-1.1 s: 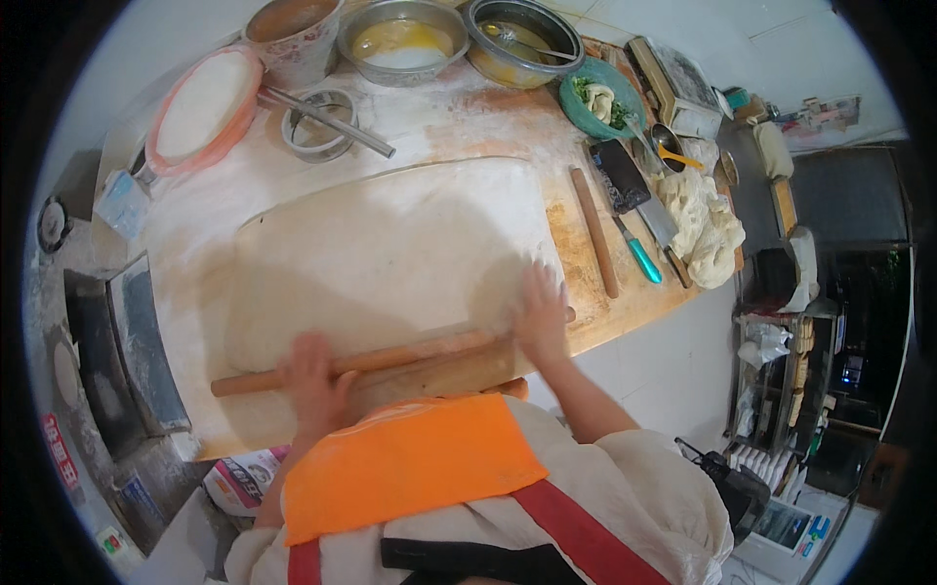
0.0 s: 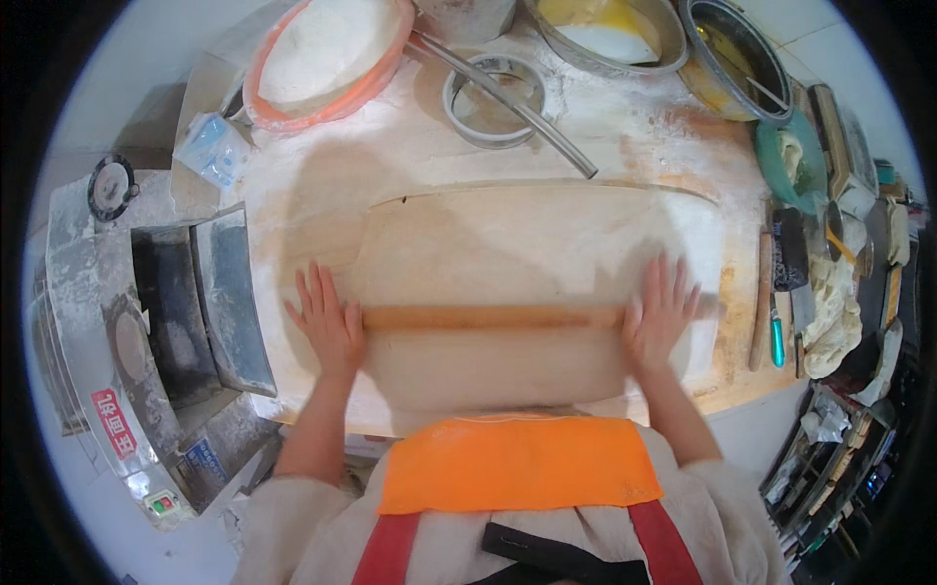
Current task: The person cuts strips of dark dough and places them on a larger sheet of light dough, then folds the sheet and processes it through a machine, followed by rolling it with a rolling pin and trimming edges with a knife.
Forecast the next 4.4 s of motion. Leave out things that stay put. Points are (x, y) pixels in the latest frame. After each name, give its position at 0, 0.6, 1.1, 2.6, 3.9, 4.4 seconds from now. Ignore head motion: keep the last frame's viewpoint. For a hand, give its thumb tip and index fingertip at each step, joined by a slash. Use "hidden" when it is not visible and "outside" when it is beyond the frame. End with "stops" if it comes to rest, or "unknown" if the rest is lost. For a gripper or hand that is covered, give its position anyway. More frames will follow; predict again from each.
long wooden rolling pin: (495, 316) (535, 192) (526, 149) (510, 126) stops
small knife with teal handle: (776, 331) (776, 331) (776, 331) (419, 451) (710, 241) (710, 309)
left hand: (354, 299)/(318, 266) (367, 183)/(339, 152) (368, 189)/(364, 165) (385, 325)/(351, 303) (674, 231)/(685, 199) (680, 230)/(689, 197)
right hand: (635, 294)/(660, 256) (625, 170)/(647, 146) (721, 253)/(729, 241) (446, 459)/(433, 417) (702, 267)/(712, 236) (697, 341)/(709, 302)

